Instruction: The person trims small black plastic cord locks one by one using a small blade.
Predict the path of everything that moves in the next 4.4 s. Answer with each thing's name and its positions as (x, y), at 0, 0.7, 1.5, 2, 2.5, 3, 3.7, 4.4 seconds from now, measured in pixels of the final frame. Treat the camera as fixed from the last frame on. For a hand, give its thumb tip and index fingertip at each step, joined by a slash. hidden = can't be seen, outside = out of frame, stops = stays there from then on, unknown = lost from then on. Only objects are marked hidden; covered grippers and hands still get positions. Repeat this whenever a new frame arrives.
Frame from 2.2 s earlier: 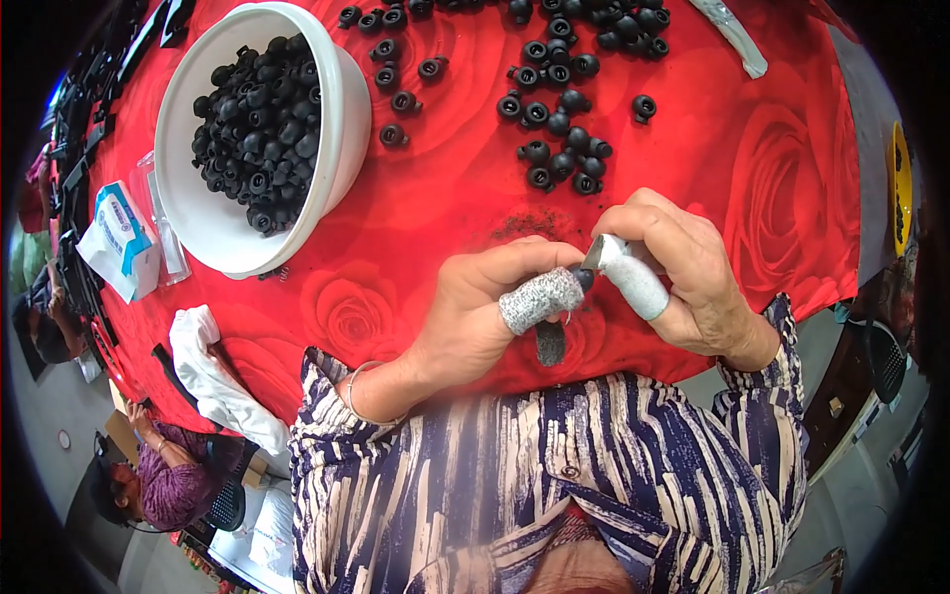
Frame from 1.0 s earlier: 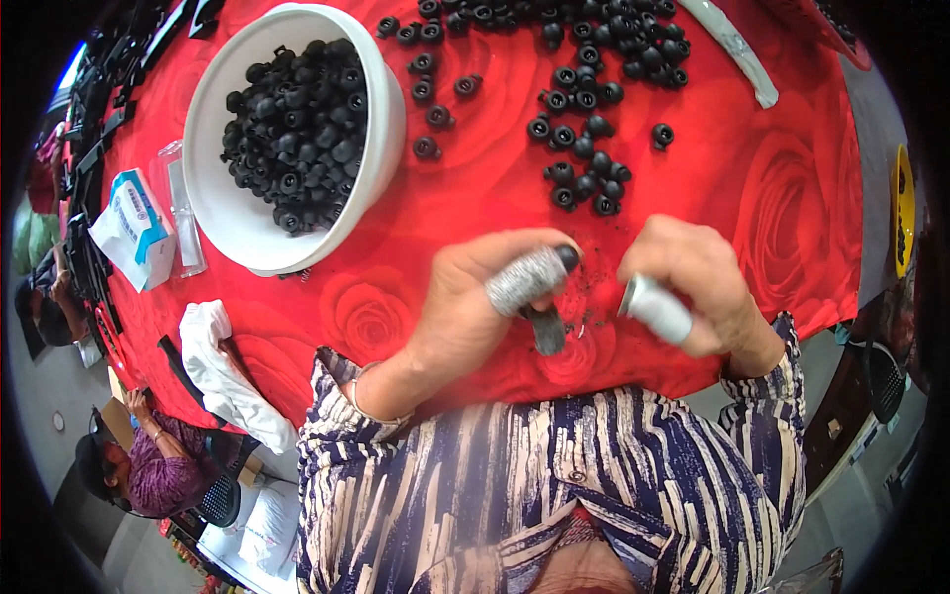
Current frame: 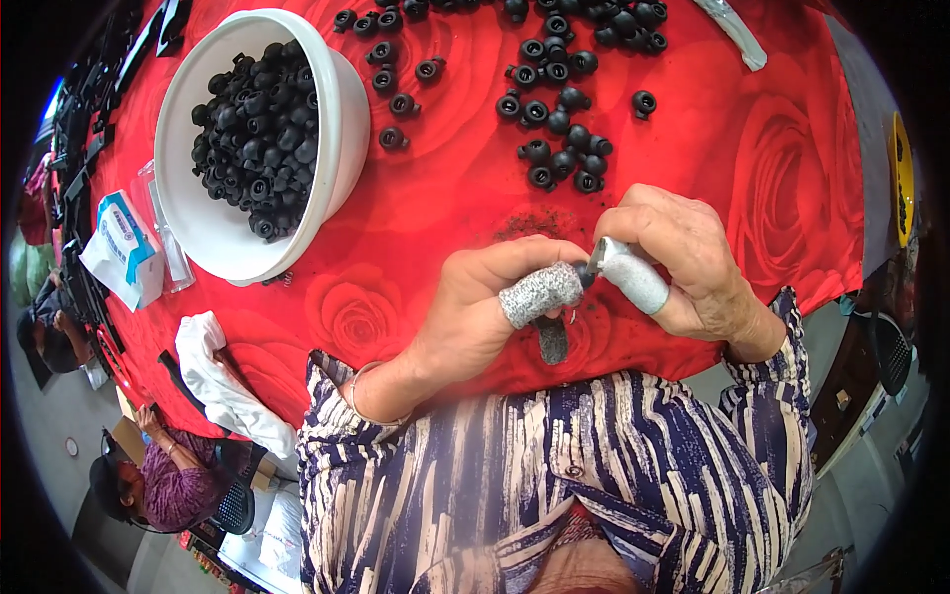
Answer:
small blade with wrapped handle: (598, 255) (636, 341) (635, 252) (667, 214) (649, 272) (620, 317) (658, 342) (661, 336)
black plastic cord lock: (542, 177) (542, 177) (542, 177) (553, 187) (565, 197) (583, 280) (601, 318) (600, 290)
left hand: (562, 286)/(586, 258) (571, 283)/(598, 270) (283, 220)/(255, 182) (574, 199)/(581, 174) (561, 205)/(576, 185) (572, 284)/(587, 269) (587, 318)/(594, 312) (583, 303)/(606, 285)
right hand: (607, 263)/(608, 235) (599, 304)/(602, 266) (609, 228)/(631, 212) (641, 190)/(661, 168) (616, 246)/(635, 211) (593, 289)/(596, 259) (601, 340)/(598, 297) (597, 318)/(597, 276)

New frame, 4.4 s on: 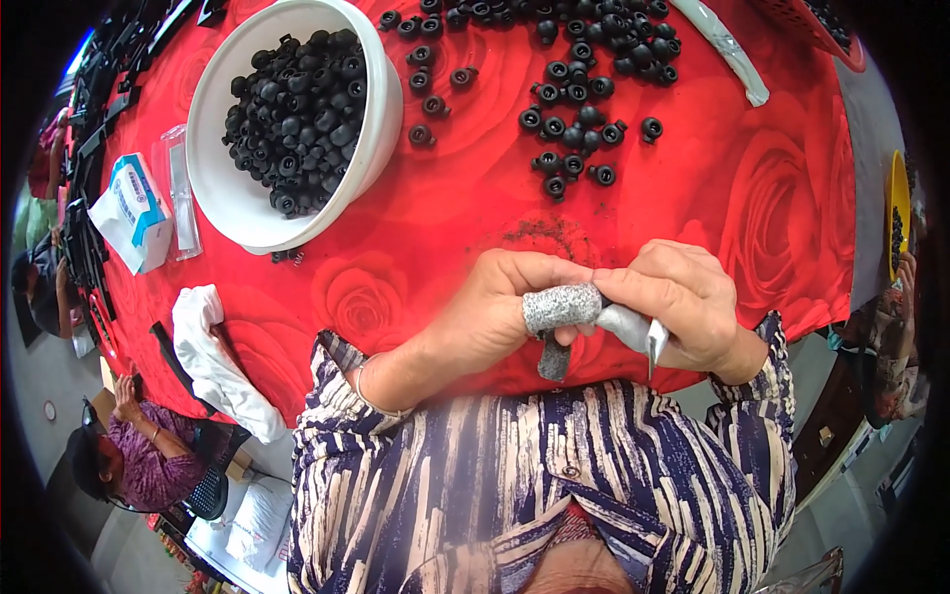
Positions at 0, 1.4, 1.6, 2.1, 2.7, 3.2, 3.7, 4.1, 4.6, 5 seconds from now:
small blade with wrapped handle: (656, 342) (606, 255) (603, 258) (605, 268) (653, 256) (641, 337) (668, 307) (645, 279) (637, 279) (627, 305)
black plastic cord lock: (601, 297) (598, 277) (596, 276) (599, 283) (584, 264) (597, 282) (595, 275) hidden hidden hidden
black plastic cord lock: (554, 186) (554, 186) (554, 186) (554, 186) (554, 186) (554, 186) (554, 186) (554, 186) (549, 172) (594, 274)
left hand: (584, 306)/(606, 293) (581, 295)/(598, 257) (577, 291)/(595, 255) (580, 295)/(598, 267) (567, 273)/(591, 253) (578, 284)/(604, 267) (577, 288)/(595, 267) (245, 161)/(195, 134) (556, 190)/(549, 163) (572, 262)/(590, 259)
right hand: (596, 323)/(601, 280) (618, 269)/(615, 236) (619, 272)/(614, 240) (623, 277)/(617, 248) (634, 284)/(635, 236) (602, 306)/(603, 263) (603, 290)/(633, 273) (603, 250)/(629, 244) (605, 256)/(627, 240) (587, 287)/(608, 252)

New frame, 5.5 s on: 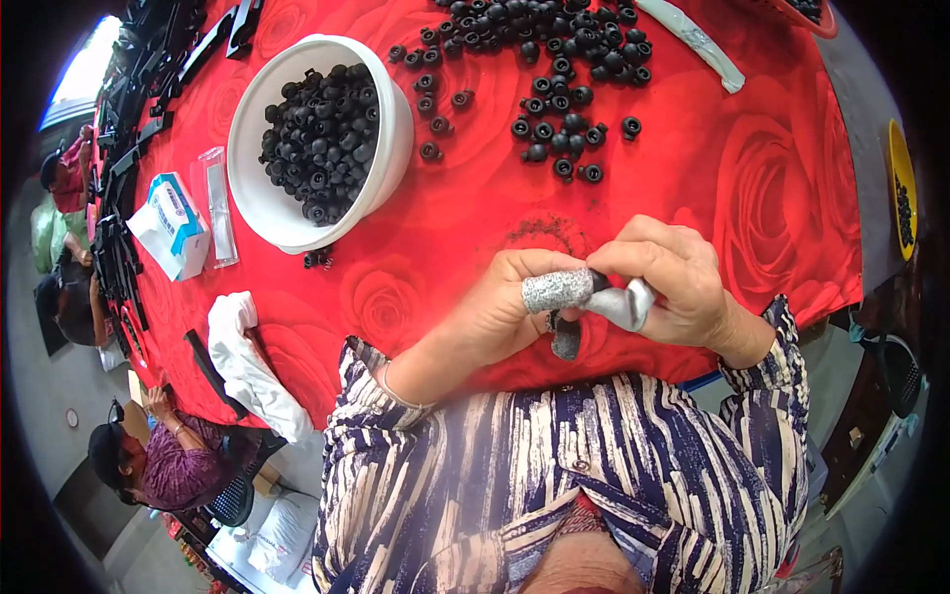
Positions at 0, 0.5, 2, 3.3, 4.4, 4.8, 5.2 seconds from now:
small blade with wrapped handle: (637, 303) (636, 346) (597, 266) (632, 332) (598, 271) (636, 265) (617, 314)
black plastic cord lock: (597, 281) (594, 295) (587, 284) (589, 274) (589, 287) (576, 258) (590, 262)
left hand: (571, 283)/(592, 273) (578, 292)/(601, 287) (573, 292)/(591, 264) (564, 276)/(592, 259) (569, 290)/(591, 267) (554, 264)/(574, 240) (571, 267)/(592, 257)
right hand: (589, 304)/(594, 261) (609, 312)/(599, 274) (606, 270)/(606, 247) (607, 298)/(595, 261) (605, 273)/(605, 249) (604, 292)/(602, 241) (610, 284)/(588, 253)

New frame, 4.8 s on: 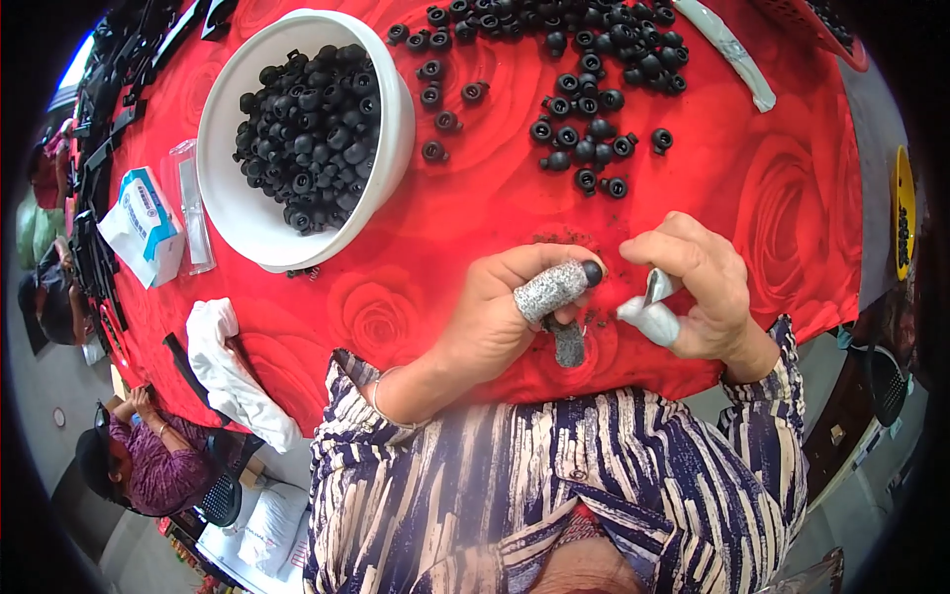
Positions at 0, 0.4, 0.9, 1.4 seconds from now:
small blade with wrapped handle: (656, 287) (632, 335) (646, 245) (621, 213)
left hand: (570, 280)/(590, 254) (586, 283)/(606, 272) (421, 196)/(383, 146) (480, 217)/(452, 164)
right hand: (619, 311)/(624, 260) (624, 300)/(608, 272) (634, 220)/(640, 208) (605, 198)/(607, 185)

